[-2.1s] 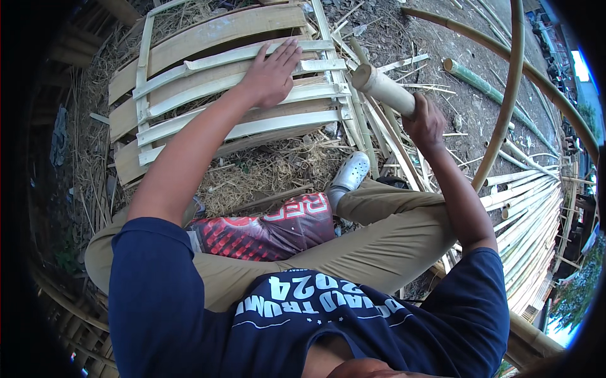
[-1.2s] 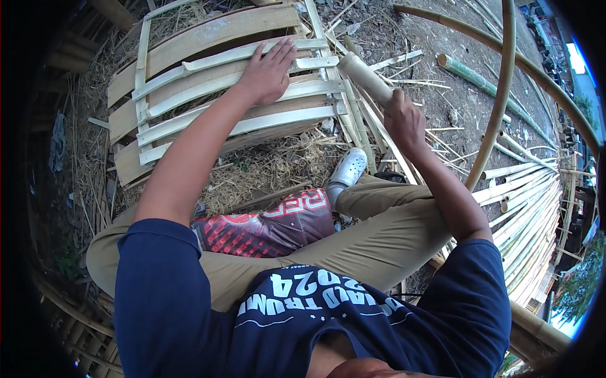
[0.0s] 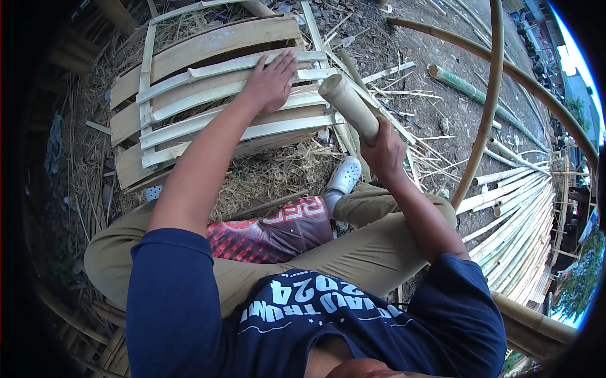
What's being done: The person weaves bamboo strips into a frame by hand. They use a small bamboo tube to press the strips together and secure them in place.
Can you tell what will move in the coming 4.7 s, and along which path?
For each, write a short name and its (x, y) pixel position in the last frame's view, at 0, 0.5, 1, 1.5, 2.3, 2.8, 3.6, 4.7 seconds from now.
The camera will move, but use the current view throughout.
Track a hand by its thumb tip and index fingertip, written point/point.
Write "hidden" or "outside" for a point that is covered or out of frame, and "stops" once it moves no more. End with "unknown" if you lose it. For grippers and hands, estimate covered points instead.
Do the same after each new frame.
short bamboo tube: (354, 112) (346, 107) (342, 111) (354, 109) (362, 114) (386, 102) (378, 106) (383, 99)
right hand: (365, 137)/(374, 120) (365, 125)/(371, 120) (366, 126)/(371, 117) (372, 126)/(380, 117) (376, 130)/(386, 119) (387, 126)/(397, 115) (387, 122)/(394, 115) (385, 124)/(396, 111)

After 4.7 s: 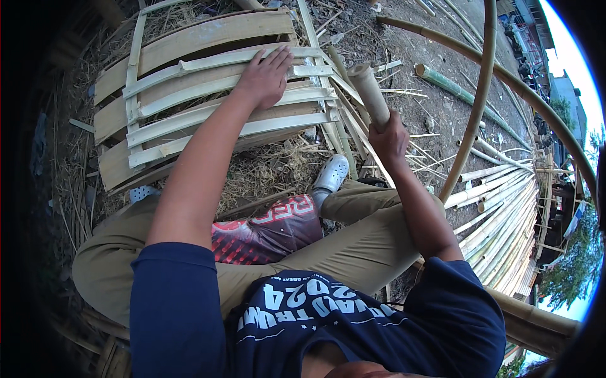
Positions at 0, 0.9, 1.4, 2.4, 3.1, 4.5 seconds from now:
short bamboo tube: (372, 97) (347, 108) (356, 100) (371, 99) (374, 100) (379, 88)
right hand: (374, 122)/(385, 109) (358, 133)/(367, 117) (360, 132)/(372, 119) (369, 130)/(378, 118) (379, 119)/(389, 109) (382, 114)/(391, 109)

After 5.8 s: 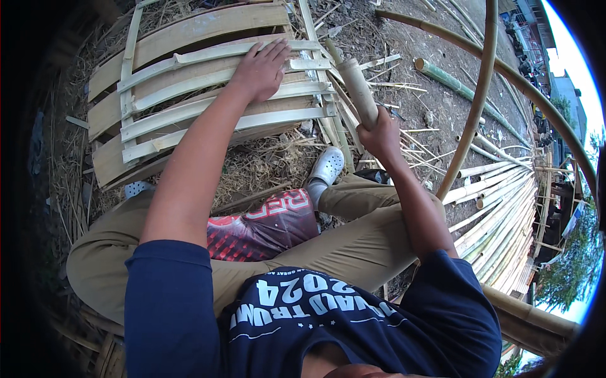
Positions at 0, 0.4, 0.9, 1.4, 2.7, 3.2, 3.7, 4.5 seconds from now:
short bamboo tube: (360, 95) (347, 108) (341, 117) (346, 110) (370, 87) (372, 82) stops
right hand: (361, 125)/(373, 117) (355, 137)/(365, 129) (351, 150)/(364, 139) (348, 143)/(362, 135) (380, 114)/(386, 105) (375, 109)/(384, 100) (372, 103)/(378, 98) (376, 107)/(382, 103)

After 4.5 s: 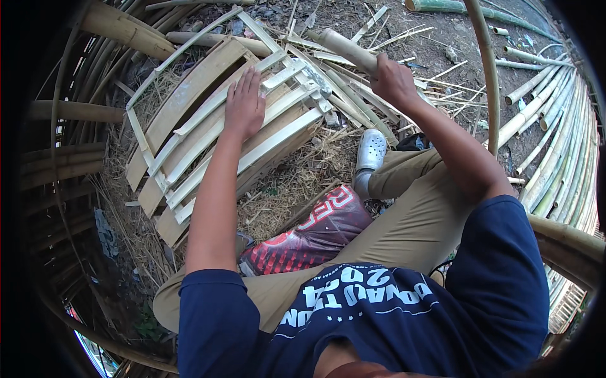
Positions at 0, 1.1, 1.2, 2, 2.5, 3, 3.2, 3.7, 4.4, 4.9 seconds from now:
short bamboo tube: (353, 53) (345, 82) (354, 61) (354, 58) (359, 66) (353, 72) (350, 79) (356, 78) (357, 63) (346, 72)
right hand: (375, 75)/(380, 68) (369, 77)/(368, 68) (384, 73)/(383, 66) (376, 79)/(380, 60) (369, 82)/(376, 61) (374, 89)/(377, 77) (377, 94)/(378, 79) (382, 97)/(381, 79) (383, 80)/(384, 68) (373, 78)/(374, 66)

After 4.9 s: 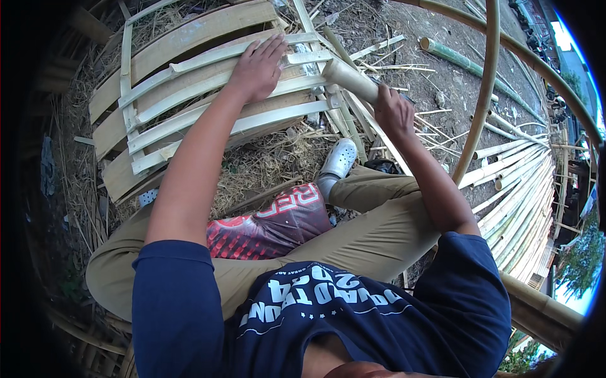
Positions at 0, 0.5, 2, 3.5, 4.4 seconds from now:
short bamboo tube: (355, 82) (367, 87) (361, 84) (391, 57) (382, 59)
woven bamboo strip frame: (216, 70) (216, 70) (216, 70) (219, 69) (225, 6)
left hand: (277, 66)/(283, 41) (277, 67)/(284, 43) (275, 66)/(281, 43) (299, 88)/(313, 60) (267, 18)/outside
right hand: (377, 97)/(383, 88) (376, 103)/(385, 91) (373, 112)/(383, 100) (391, 96)/(397, 85) (389, 97)/(393, 88)

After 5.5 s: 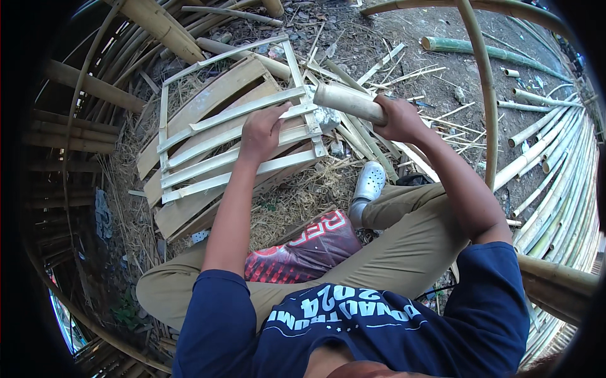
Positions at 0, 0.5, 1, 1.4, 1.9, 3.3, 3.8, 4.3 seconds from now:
short bamboo tube: (353, 104) (361, 142) (356, 161) (356, 115) (358, 107) (360, 108) (354, 118) (366, 107)
left hand: (286, 129)/(287, 112) (277, 117)/(271, 96) (277, 116)/(271, 95) (277, 116)/(271, 94) (279, 113)/(273, 92) (284, 109)/(278, 91) stops
right hand: (378, 126)/(377, 108) (380, 142)/(378, 126) (353, 146)/(357, 127) (364, 117)/(369, 103) (374, 112)/(376, 102) (380, 119)/(381, 110) (379, 119)/(381, 110) (385, 120)/(387, 111)

